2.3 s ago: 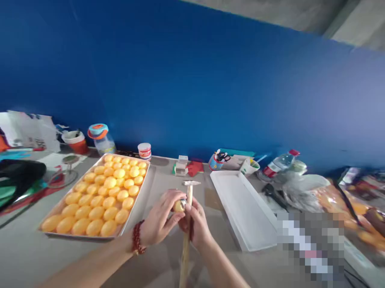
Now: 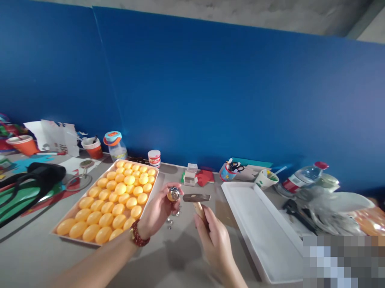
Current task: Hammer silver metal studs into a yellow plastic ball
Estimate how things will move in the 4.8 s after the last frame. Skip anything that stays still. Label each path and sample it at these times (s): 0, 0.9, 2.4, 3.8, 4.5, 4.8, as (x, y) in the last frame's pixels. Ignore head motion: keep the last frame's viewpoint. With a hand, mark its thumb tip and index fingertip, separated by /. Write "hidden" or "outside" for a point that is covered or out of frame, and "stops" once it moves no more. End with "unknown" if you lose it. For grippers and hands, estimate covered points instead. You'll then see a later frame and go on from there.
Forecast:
small hammer with wooden handle: (201, 213) (200, 215) (195, 218) (199, 208) (203, 222) (203, 222)
yellow ball with silver studs: (174, 194) (175, 199) (171, 207) (175, 212) (177, 229) (177, 230)
left hand: (170, 188)/(178, 187) (175, 195)/(177, 191) (171, 192)/(174, 206) (176, 225)/(171, 227) (191, 218)/(187, 225) (191, 217)/(187, 223)
right hand: (198, 218)/(196, 217) (198, 219)/(194, 207) (194, 223)/(190, 213) (201, 212)/(199, 207) (193, 223)/(192, 221) (194, 223)/(195, 222)

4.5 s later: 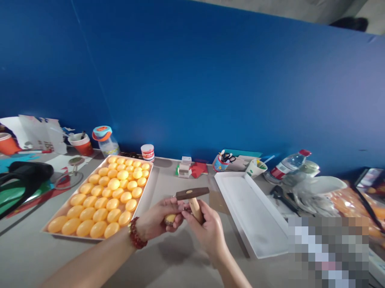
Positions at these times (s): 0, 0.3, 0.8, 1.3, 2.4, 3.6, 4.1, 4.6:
small hammer with wooden handle: (196, 210) (197, 209) (192, 208) (199, 218) stops
yellow ball with silver studs: (171, 218) (172, 218) (172, 216) (172, 196) (183, 202) (178, 203) (184, 205) (185, 204)
left hand: (185, 206)/(181, 213) (185, 206)/(181, 211) (184, 207)/(181, 210) (171, 194)/(174, 189) (180, 200)/(184, 194) (179, 205)/(189, 196) (179, 205)/(189, 196) (183, 210)/(189, 194)

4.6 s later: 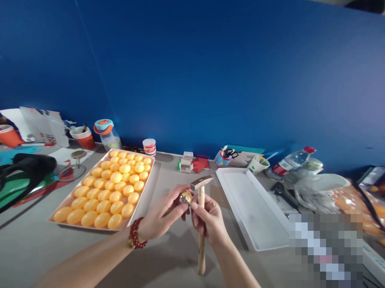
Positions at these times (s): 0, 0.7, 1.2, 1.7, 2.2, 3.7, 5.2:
small hammer with wooden handle: (202, 214) (200, 216) (200, 217) (199, 217) (199, 216) (196, 198) (202, 199)
yellow ball with silver studs: (186, 198) (185, 199) (184, 198) (184, 199) (184, 200) (175, 187) (176, 184)
left hand: (185, 204)/(191, 189) (183, 200)/(192, 191) (181, 200)/(187, 191) (180, 201)/(187, 190) (183, 201)/(190, 190) (173, 180)/(181, 181) (180, 190)/(180, 177)
right hand: (193, 202)/(194, 206) (191, 201)/(192, 206) (190, 200)/(192, 205) (190, 202)/(192, 205) (189, 202)/(192, 206) (195, 200)/(194, 202) (198, 200)/(195, 196)

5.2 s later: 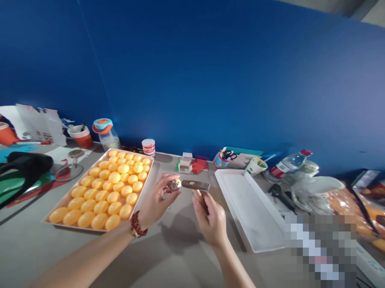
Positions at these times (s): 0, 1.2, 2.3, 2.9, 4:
yellow ball with silver studs: (175, 185) (174, 190) (175, 186) (182, 191) (171, 196)
left hand: (179, 191)/(180, 178) (177, 193)/(182, 179) (178, 188)/(178, 179) (179, 188)/(186, 191) (166, 208)/(170, 208)

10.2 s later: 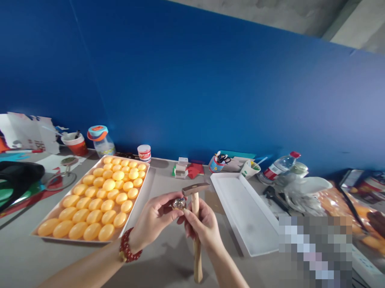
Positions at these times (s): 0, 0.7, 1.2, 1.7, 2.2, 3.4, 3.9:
small hammer with wooden handle: (196, 222) (197, 224) (197, 226) (199, 221) (200, 222) (197, 208) (195, 210)
yellow ball with silver studs: (179, 205) (180, 205) (181, 205) (181, 213) (182, 213) (169, 198) (169, 198)
left hand: (182, 210)/(183, 196) (181, 210)/(182, 195) (181, 211)/(184, 196) (179, 209)/(184, 195) (180, 209)/(186, 200) (170, 195)/(178, 190) (169, 193)/(177, 191)
right hand: (186, 207)/(189, 211) (185, 209)/(190, 212) (187, 212)/(191, 214) (181, 220)/(188, 212) (180, 219)/(187, 217) (192, 210)/(189, 206) (191, 212)/(188, 205)

